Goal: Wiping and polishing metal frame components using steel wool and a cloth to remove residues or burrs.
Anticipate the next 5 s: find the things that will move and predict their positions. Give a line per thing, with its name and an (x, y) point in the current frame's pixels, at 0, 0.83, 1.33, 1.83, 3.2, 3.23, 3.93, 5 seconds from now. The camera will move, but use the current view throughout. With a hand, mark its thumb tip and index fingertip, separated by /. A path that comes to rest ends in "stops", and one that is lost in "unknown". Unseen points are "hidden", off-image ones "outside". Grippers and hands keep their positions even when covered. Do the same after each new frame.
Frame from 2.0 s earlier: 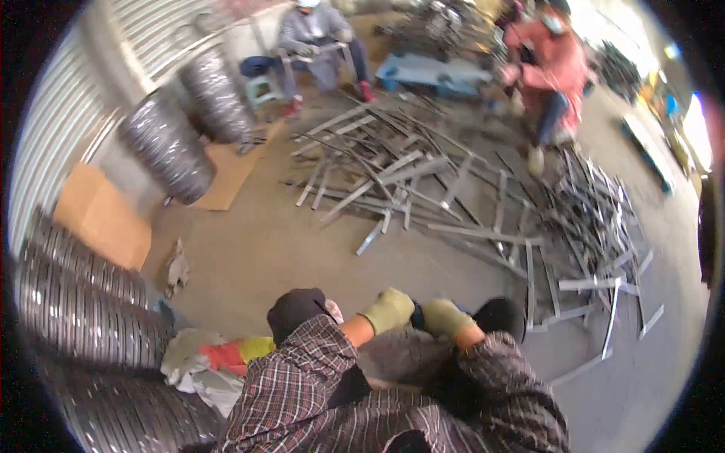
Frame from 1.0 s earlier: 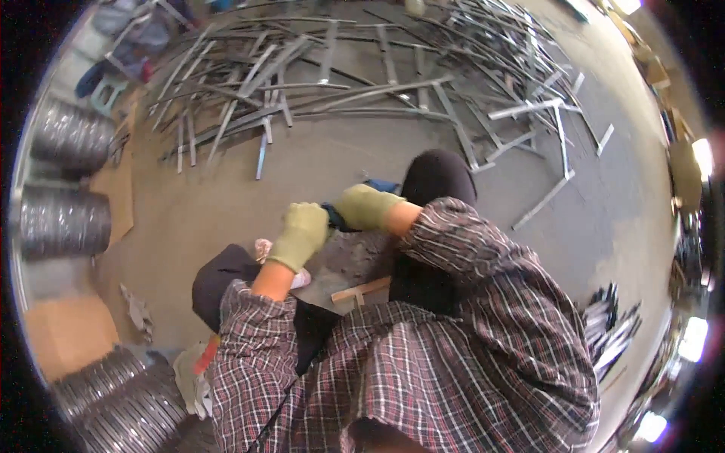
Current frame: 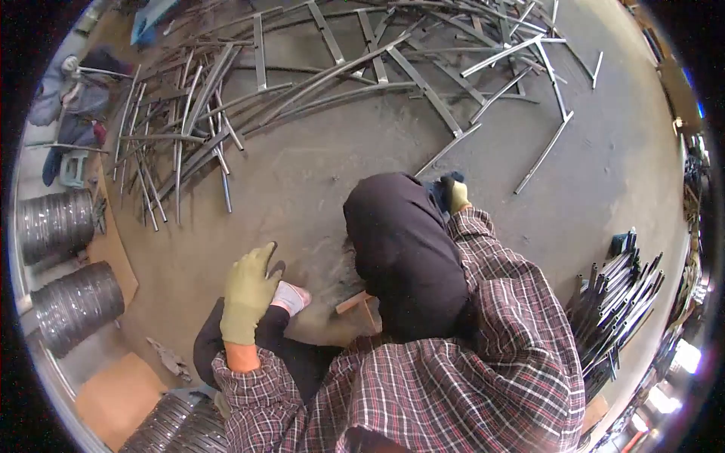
blue cloth: (442, 193) (423, 179) (357, 122) (250, 106) (349, 122) (351, 125) (347, 126) (343, 105)
H-shaped metal frame: (427, 91) (421, 82) (377, 46) outside (213, 109) (215, 108) (218, 115) (223, 119)
left hand: (279, 269)/(269, 247) (289, 271)/(283, 245) (280, 259)/(270, 236) (218, 232)/(200, 212) (140, 222)/(128, 218) (140, 219)/(128, 216) (137, 216)/(125, 212) (155, 221)/(144, 216)
right hand: (439, 178)/(437, 178) (426, 154)/(423, 154) (370, 97)/(361, 88) (224, 73)/(225, 52) (333, 92)/(331, 92) (334, 92)/(333, 91) (330, 92)/(331, 92) (334, 71)/(333, 73)

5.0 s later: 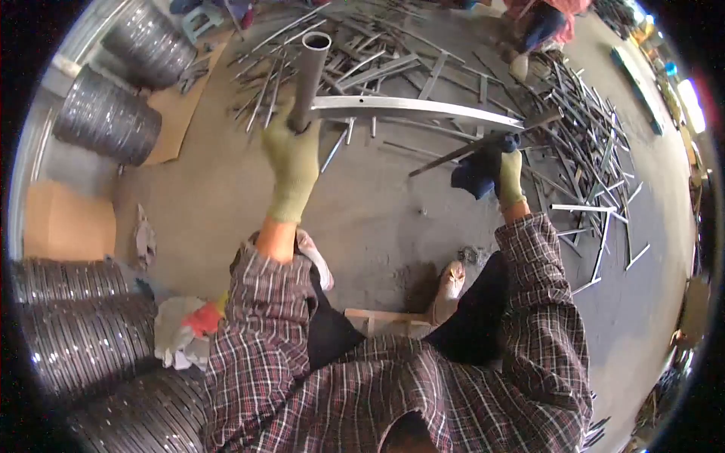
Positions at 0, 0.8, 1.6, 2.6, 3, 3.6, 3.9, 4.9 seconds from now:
blue cloth: (479, 169) (464, 108) (500, 146) (503, 149) (480, 157) (388, 134) (475, 125) (484, 156)
H-shaped metal frame: (421, 109) (367, 94) (400, 107) (406, 112) (395, 116) (412, 130) (403, 133) (420, 131)
left hand: (321, 118)/(311, 104) (317, 156)/(315, 150) (304, 135)/(307, 135) (299, 140)/(300, 135) (297, 132)/(298, 124) (283, 120)/(297, 124) (289, 125)/(306, 131) (328, 166)/(320, 143)
right hand: (492, 144)/(489, 145) (511, 87)/(506, 80) (516, 114)/(513, 112) (515, 114)/(512, 109) (511, 117)/(507, 118) (344, 161)/(331, 133) (462, 130)/(454, 114) (504, 119)/(500, 115)

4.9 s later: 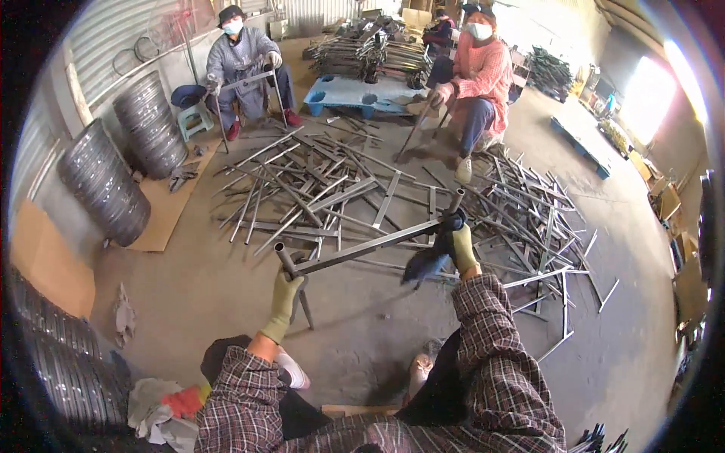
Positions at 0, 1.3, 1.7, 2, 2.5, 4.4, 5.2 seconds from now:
blue cloth: (431, 256) (435, 255) (435, 253) (447, 257) (440, 279) (438, 233) (442, 290)
H-shaped metal frame: (374, 243) (369, 243) (372, 240) (395, 226) (389, 230) (373, 235) (367, 248)
left hand: (302, 275)/(295, 256) (305, 279)/(304, 276) (300, 276)/(300, 274) (308, 246)/(304, 228) (307, 222)/(306, 207) (332, 275)/(329, 263) (298, 252)/(287, 243)
right hand: (443, 221)/(440, 218) (443, 223)/(441, 221) (442, 223)/(441, 219) (470, 220)/(467, 222) (456, 237)/(453, 243) (493, 215)/(493, 200) (456, 242)/(454, 242)

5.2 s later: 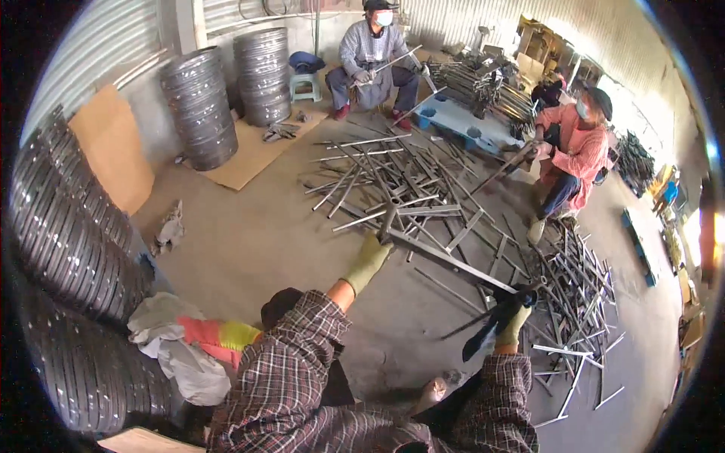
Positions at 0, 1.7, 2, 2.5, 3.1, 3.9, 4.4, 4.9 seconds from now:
blue cloth: (494, 323) (483, 394) (435, 412) hidden hidden hidden hidden hidden
H-shaped metal frame: (451, 263) (411, 219) (422, 224) (443, 257) (445, 261) (444, 258) (442, 257) (437, 259)
steel wool ball: (452, 377) (452, 377) (452, 377) (466, 348) (491, 281) (431, 225) (427, 226) (428, 230)
left hand: (391, 243)/(383, 231) (328, 159)/(332, 165) (341, 163)/(342, 173) (372, 182)/(375, 199) (404, 214)/(403, 207) (423, 212)/(417, 207) (426, 213)/(424, 201) (415, 212)/(412, 205)
right hand: (521, 287)/(518, 287) (495, 393)/(500, 389) (447, 403)/(454, 396) (461, 380)/(464, 380) (499, 288)/(492, 271) (444, 222)/(442, 211) (440, 222)/(437, 205) (451, 233)/(447, 217)

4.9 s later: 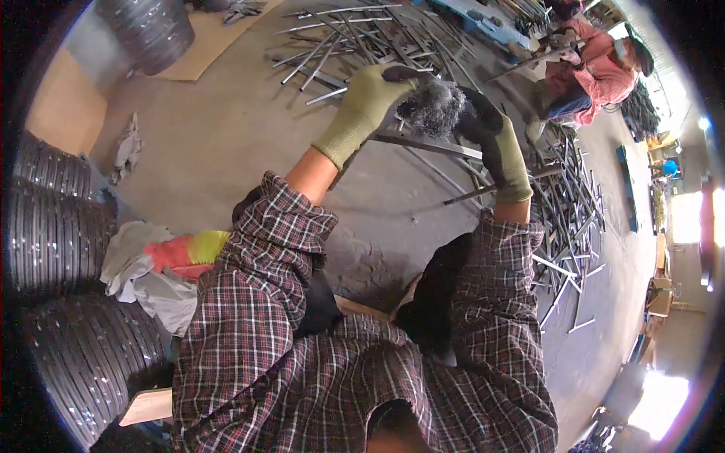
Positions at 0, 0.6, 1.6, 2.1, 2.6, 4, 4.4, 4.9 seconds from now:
H-shaped metal frame: (442, 147) (449, 145) (462, 139) (464, 138) (461, 149) (471, 164) stops
steel wool ball: (432, 108) (403, 132) (372, 125) (372, 127) (367, 130) hidden hidden hidden
left hand: (415, 81)/(410, 72) (405, 62)/(399, 61) (380, 63)/(386, 59) (384, 80)/(383, 56) (370, 94)/(390, 91) (388, 91)/(401, 96) stops
right hand: (467, 117)/(460, 94) (421, 124)/(407, 98) (373, 119)/(375, 112) (363, 133)/(366, 120) (356, 119)/(349, 100) (355, 119)/(368, 100) (360, 127)/(368, 106) (366, 121)/(370, 111)

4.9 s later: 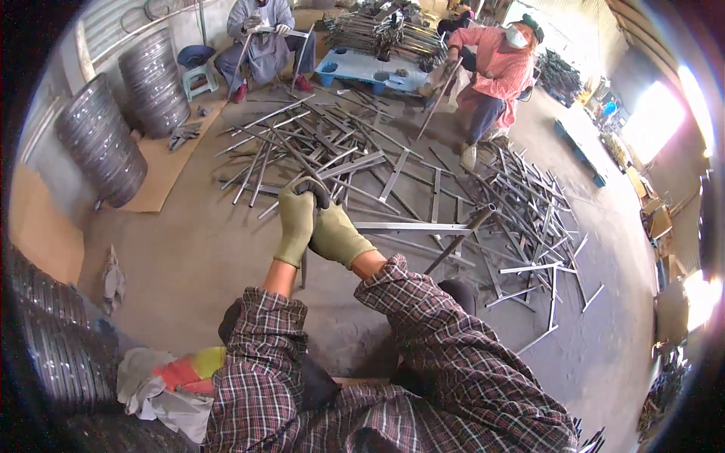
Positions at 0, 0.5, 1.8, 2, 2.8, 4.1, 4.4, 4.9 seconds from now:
H-shaped metal frame: (393, 226) (391, 227) (393, 226) (392, 228) (392, 230) (384, 237) (377, 228) (375, 235)
steel wool ball: hidden hidden (322, 229) (316, 233) (344, 219) hidden (405, 220) (411, 226)
left hand: (310, 196)/(320, 197) (306, 197)/(318, 197) (313, 195)/(328, 183) (312, 196)/(326, 184) (307, 195)/(321, 193) (322, 199)/(332, 195) (312, 191)/(320, 189) (307, 200)/(312, 192)
right hand: (304, 224)/(304, 214) (306, 230)/(308, 224) (318, 227)/(317, 212) (304, 231)/(308, 215) (354, 233)/(349, 222) (440, 238)/(445, 230) (406, 221)/(406, 209) (412, 230)/(408, 219)

